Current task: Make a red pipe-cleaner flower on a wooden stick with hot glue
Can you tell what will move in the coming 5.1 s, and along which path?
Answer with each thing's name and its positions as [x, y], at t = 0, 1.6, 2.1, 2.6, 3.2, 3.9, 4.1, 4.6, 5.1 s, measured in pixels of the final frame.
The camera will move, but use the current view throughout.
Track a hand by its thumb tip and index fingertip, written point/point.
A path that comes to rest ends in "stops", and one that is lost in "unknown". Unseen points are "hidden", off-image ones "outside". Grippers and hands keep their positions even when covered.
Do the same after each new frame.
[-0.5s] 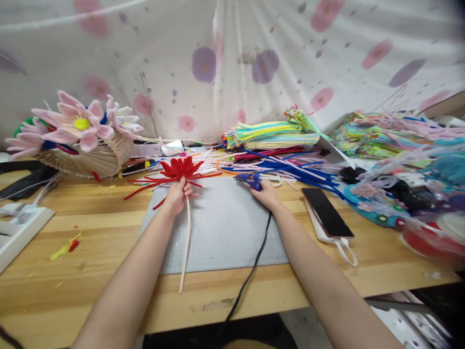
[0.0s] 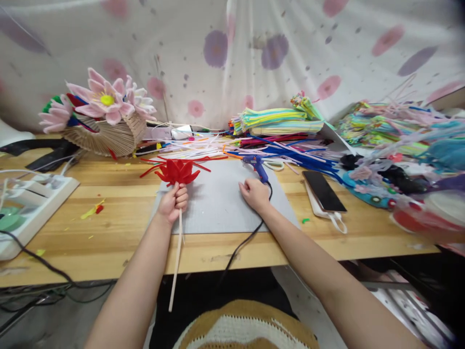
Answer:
red pipe-cleaner flower on a wooden stick: [178, 174] [186, 160] [180, 171] [185, 172] [190, 165] [181, 158] [183, 162] [189, 162] [187, 161]
left hand: [145, 182]/[147, 185] [154, 169]/[152, 171] [148, 178]/[147, 170] [147, 176]/[147, 167] [158, 177]/[160, 164] [151, 168]/[145, 177] [155, 171]/[151, 179] [164, 168]/[161, 178] [154, 171]/[155, 175]
right hand: [209, 182]/[214, 188] [190, 153]/[193, 166] [185, 168]/[186, 177] [180, 177]/[182, 182] [188, 170]/[187, 178] [169, 159]/[173, 168] [170, 158]/[172, 162] [177, 153]/[176, 156] [176, 161]/[178, 168]

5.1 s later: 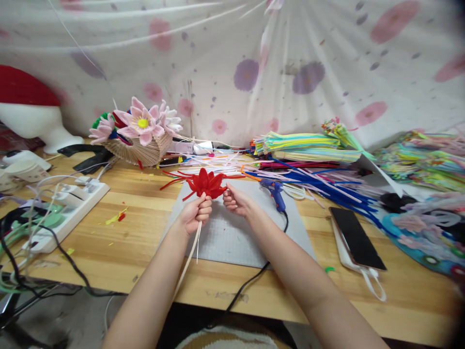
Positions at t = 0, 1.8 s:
red pipe-cleaner flower on a wooden stick: [206, 185] [263, 153]
right hand: [194, 182]/[195, 191] [206, 179]/[204, 173]

